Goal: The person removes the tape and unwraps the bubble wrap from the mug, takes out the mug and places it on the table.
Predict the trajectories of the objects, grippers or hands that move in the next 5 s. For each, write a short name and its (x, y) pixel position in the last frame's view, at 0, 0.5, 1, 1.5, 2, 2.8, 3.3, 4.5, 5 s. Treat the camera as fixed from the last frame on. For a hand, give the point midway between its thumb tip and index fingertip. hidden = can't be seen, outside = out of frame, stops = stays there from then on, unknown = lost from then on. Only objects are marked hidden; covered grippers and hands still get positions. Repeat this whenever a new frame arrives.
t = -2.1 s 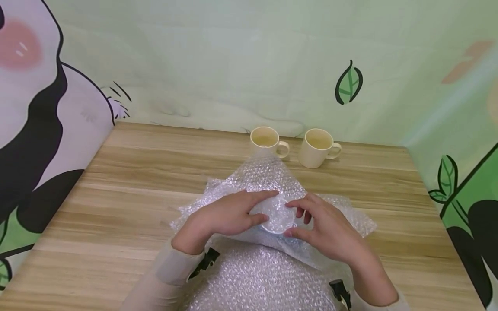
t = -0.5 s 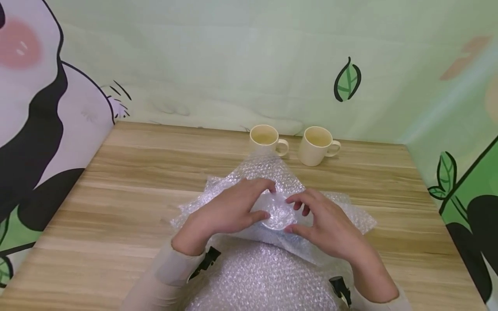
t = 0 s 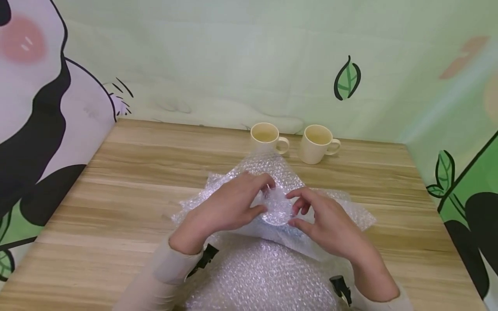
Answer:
clear bubble wrap sheet: (275, 230) (275, 230) (274, 232) (273, 235) (272, 239) stops
left hand: (266, 195) (263, 197) (261, 208) (253, 216) (244, 219) (247, 223) (248, 232) unknown
right hand: (282, 206) (280, 212) (278, 223) (276, 235) (276, 246) (300, 228) (295, 232) (291, 241) (291, 241)

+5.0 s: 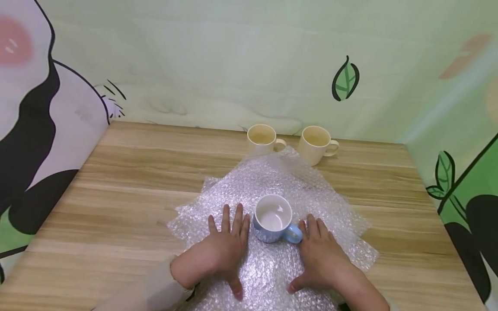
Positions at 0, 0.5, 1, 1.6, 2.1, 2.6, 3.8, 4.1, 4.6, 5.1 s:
right hand: (289, 246) (289, 246) (289, 246) (290, 245) (289, 245) (290, 245) (297, 219) (293, 219) stops

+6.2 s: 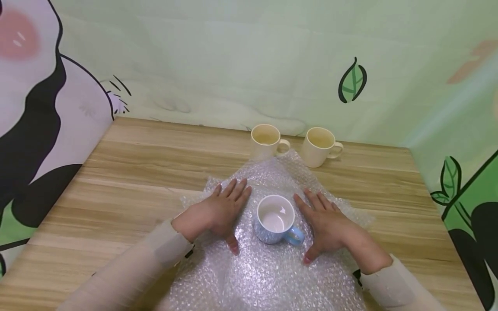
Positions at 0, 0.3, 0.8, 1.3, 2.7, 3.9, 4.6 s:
blue mug with white inside: (275, 219) (275, 219) (275, 219) (275, 219) (276, 220) (275, 218) (266, 209)
left hand: (242, 213) (242, 213) (239, 208) (235, 208) (269, 219) (266, 216) (259, 207)

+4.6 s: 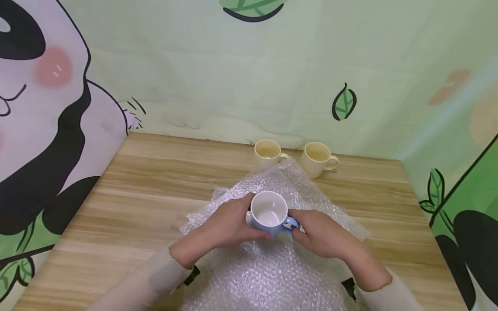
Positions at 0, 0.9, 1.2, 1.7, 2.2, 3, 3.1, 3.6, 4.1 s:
blue mug with white inside: (268, 215) (258, 197) (253, 192) (247, 188) (238, 185) (234, 177) (232, 176) (225, 172) (223, 167)
left hand: (262, 214) (254, 199) (250, 194) (245, 189) (238, 183) (234, 175) (233, 174) (226, 169) (223, 164)
right hand: (284, 223) (272, 198) (269, 192) (261, 187) (253, 183) (247, 177) (247, 177) stops

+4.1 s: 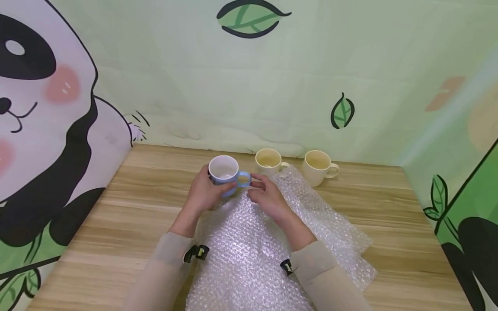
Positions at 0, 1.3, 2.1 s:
blue mug with white inside: (224, 175) (220, 168) (219, 166)
left hand: (224, 173) (223, 164) (222, 162)
right hand: (247, 181) (240, 176) (238, 172)

